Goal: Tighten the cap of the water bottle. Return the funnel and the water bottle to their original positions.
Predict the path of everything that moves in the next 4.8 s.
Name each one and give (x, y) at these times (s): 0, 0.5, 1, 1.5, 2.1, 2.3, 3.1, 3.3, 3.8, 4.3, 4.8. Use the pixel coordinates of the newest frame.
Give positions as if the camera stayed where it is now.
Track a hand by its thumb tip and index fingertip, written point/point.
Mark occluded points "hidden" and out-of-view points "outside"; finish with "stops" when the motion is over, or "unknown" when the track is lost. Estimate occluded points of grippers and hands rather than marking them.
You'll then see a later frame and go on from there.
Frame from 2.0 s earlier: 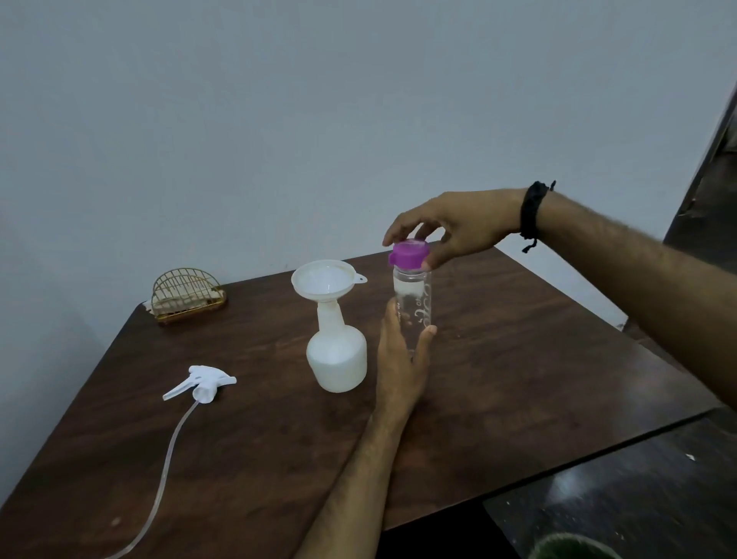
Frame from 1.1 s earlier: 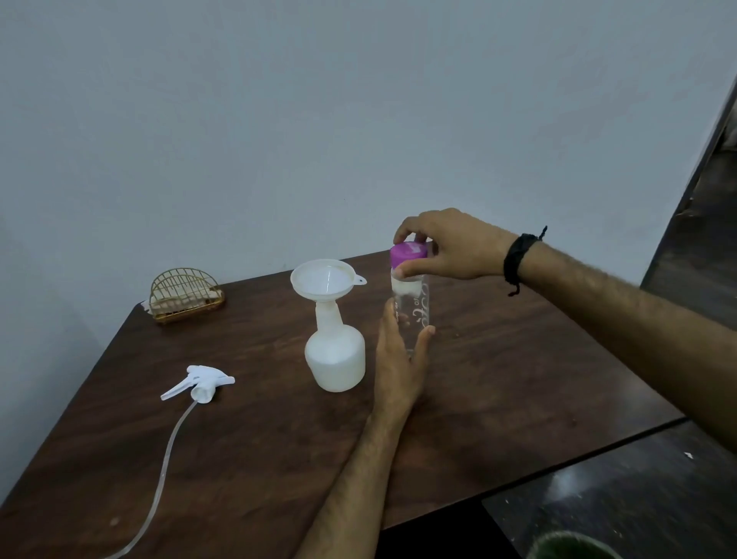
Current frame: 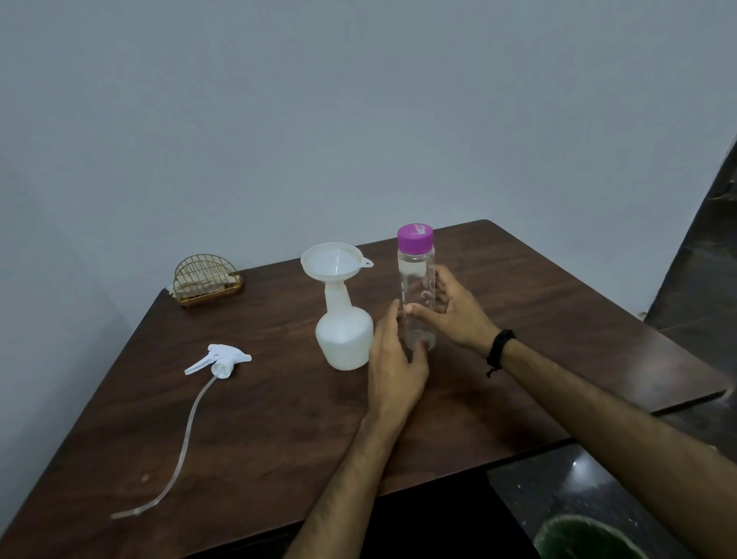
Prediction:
clear water bottle: (418, 293) (419, 294) (478, 262) (503, 268) (487, 227) (480, 215) (475, 201) stops
purple bottle cap: (416, 239) (416, 238) (486, 202) (509, 211) (492, 179) (484, 170) (477, 160) stops
white funnel: (333, 262) (337, 262) (404, 236) (452, 318) (446, 270) (442, 251) (441, 243) stops
left hand: (421, 336)/(397, 299) (358, 278)/(332, 264) (397, 253)/(382, 250) (451, 312)/(439, 311) (454, 280)/(434, 271) (448, 261)/(431, 253) (453, 249)/(413, 237) (449, 242)/(413, 236) (440, 283)/(427, 264) (448, 323)/(435, 300) (327, 362)/(330, 350)
right hand: (407, 310)/(414, 274) (404, 308)/(415, 270) (460, 270)/(480, 239) (483, 296)/(501, 280) (471, 261)/(486, 246) (465, 244)/(481, 234) (459, 245)/(496, 224) (463, 257)/(483, 241) (455, 265)/(450, 251) (433, 300)/(432, 270) (356, 319)/(360, 295)

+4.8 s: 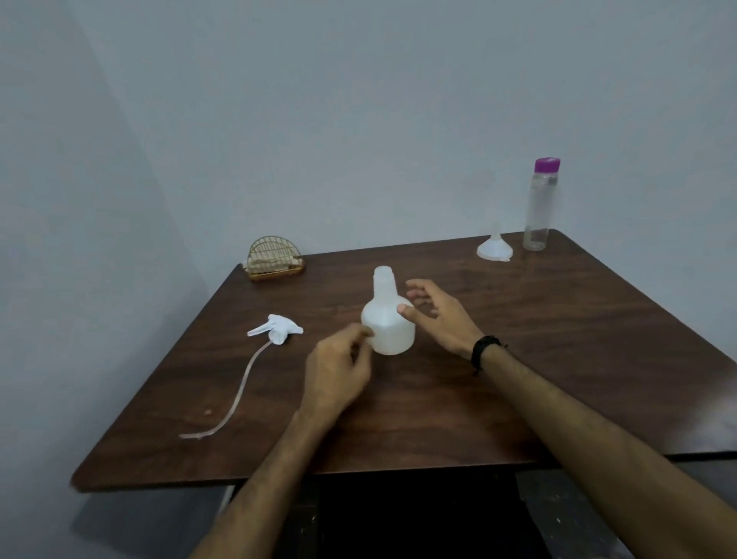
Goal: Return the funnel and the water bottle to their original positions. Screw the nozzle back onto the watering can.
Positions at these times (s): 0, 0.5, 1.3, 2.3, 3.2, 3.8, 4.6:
white spray nozzle with tube: (279, 327) (283, 317) (292, 215) (295, 108) (371, 225) (378, 245) (376, 246)
left hand: (367, 342)/(371, 332) (292, 328)/(271, 321) (305, 216)/(292, 229) (311, 115)/(323, 129) (380, 241)/(377, 238) (391, 265)/(388, 258) (398, 264)/(376, 256)
right hand: (400, 306)/(407, 286) (381, 314)/(394, 292) (376, 277)/(386, 257) (390, 244)/(382, 241) (372, 283)/(370, 273) (377, 294)/(376, 281) (379, 302)/(383, 286)

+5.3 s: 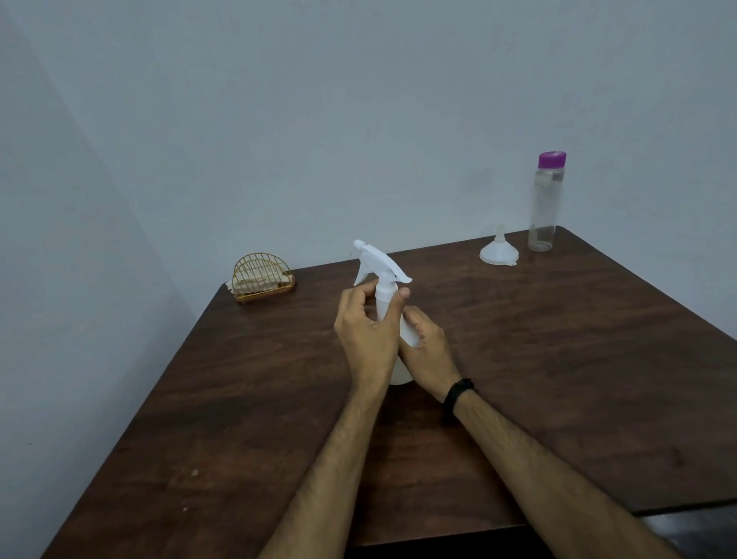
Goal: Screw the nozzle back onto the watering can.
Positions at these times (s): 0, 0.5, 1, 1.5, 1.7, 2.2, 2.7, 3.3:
white spray nozzle with tube: (379, 263) (381, 262) (391, 264) (392, 266) (397, 264) (403, 268) (403, 272) (392, 267)
left hand: (404, 288)/(383, 281) (386, 287)/(375, 276) (387, 286)/(389, 282) (401, 290)/(384, 283) (396, 289)/(390, 276) (392, 289)/(399, 294) (396, 286)/(404, 284) (403, 330)/(388, 299)
right hand: (384, 329)/(388, 307) (384, 329)/(387, 307) (383, 325)/(387, 305) (383, 324)/(385, 307) (382, 325)/(388, 306) (382, 324)/(384, 304) (384, 331)/(405, 299) (415, 310)/(440, 273)

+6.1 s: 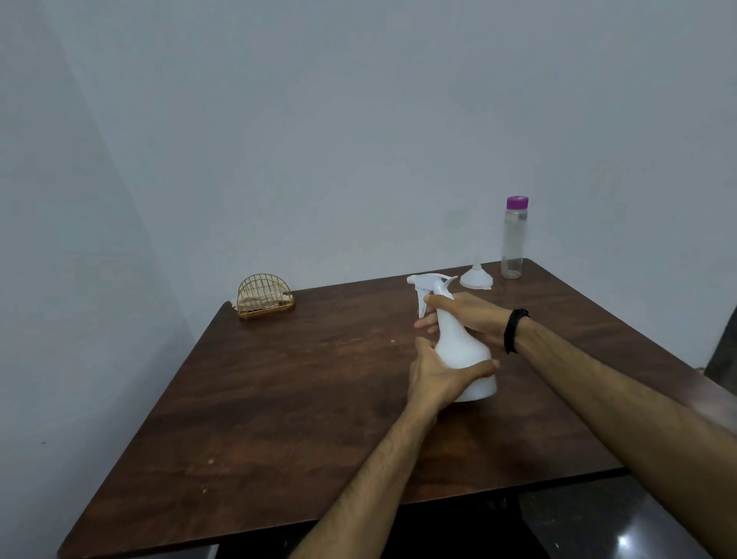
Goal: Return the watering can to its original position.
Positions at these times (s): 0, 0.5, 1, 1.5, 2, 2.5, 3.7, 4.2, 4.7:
white spray bottle body: (463, 357) (449, 329) (434, 290) (429, 268) stops
white spray nozzle with tube: (430, 285) (438, 264) (421, 246) (420, 229) stops
white paper towel: hidden hidden hidden hidden hidden hidden hidden (239, 261) (257, 242)
left hand: (495, 362)/(437, 343) (482, 347)/(431, 318) (454, 304)/(415, 282) (445, 279)/(413, 261) (408, 283)/(379, 278) (276, 345)/(256, 338) stops

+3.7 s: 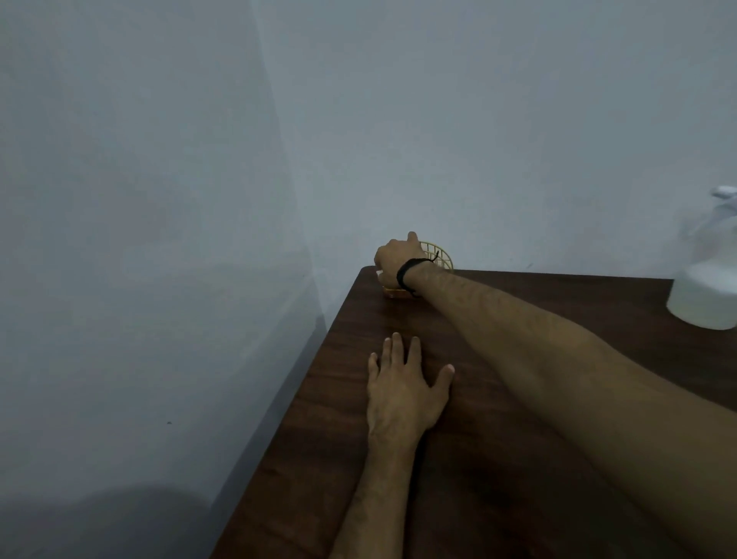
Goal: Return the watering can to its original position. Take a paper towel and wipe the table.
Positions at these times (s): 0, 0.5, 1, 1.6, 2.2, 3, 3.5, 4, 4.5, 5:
white paper towel: hidden (401, 222) (436, 200) (538, 308) (659, 391) (656, 414) (668, 417) (671, 426) (658, 409) (658, 442)
left hand: (448, 364)/(413, 331) (450, 362)/(414, 332) (451, 363)/(415, 330) (473, 366)/(432, 342) (654, 406)/(652, 404) (692, 442)/(643, 399) (657, 407)/(655, 405) (657, 414)/(627, 392) (558, 396)/(517, 355) (555, 399)/(518, 361)
right hand: (381, 269)/(387, 268) (398, 212)/(397, 214) (443, 165)/(450, 163) (550, 273)/(528, 265) (660, 351)/(646, 324) (691, 417)/(685, 419) (686, 412)/(665, 386) (688, 416)/(681, 374) (678, 404)/(661, 358) (644, 419)/(613, 407)

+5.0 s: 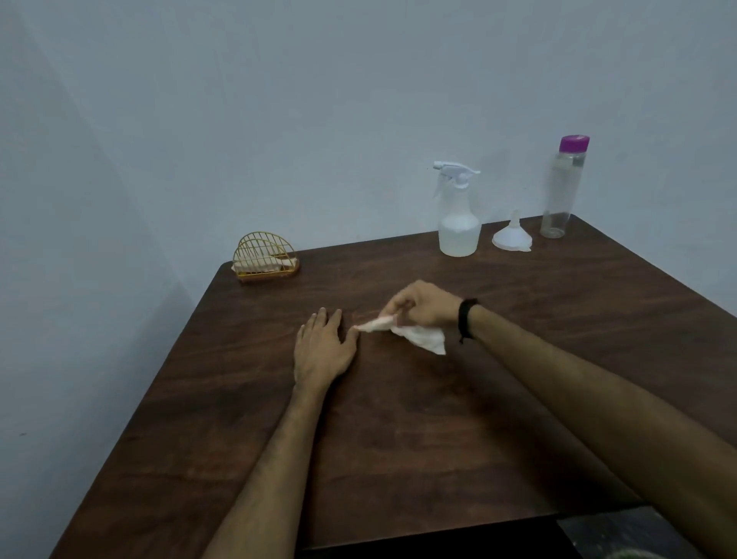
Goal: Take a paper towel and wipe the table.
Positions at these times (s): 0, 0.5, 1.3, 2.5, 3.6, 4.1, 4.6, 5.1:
white paper towel: (408, 331) (400, 303) (400, 311) (337, 321) (384, 345) (452, 325) (461, 285) (422, 313)
left hand: (355, 324)/(336, 306) (355, 324)/(335, 307) (355, 324)/(335, 306) (337, 326)/(323, 308) (343, 327)/(322, 310) (359, 325)/(325, 312) (373, 324)/(345, 306) (389, 322)/(354, 302)
right hand: (398, 319)/(383, 317) (413, 310)/(408, 307) (403, 309)/(397, 302) (339, 316)/(336, 316) (388, 339)/(383, 342) (456, 322)/(451, 326) (461, 287)/(461, 288) (426, 312)/(422, 311)

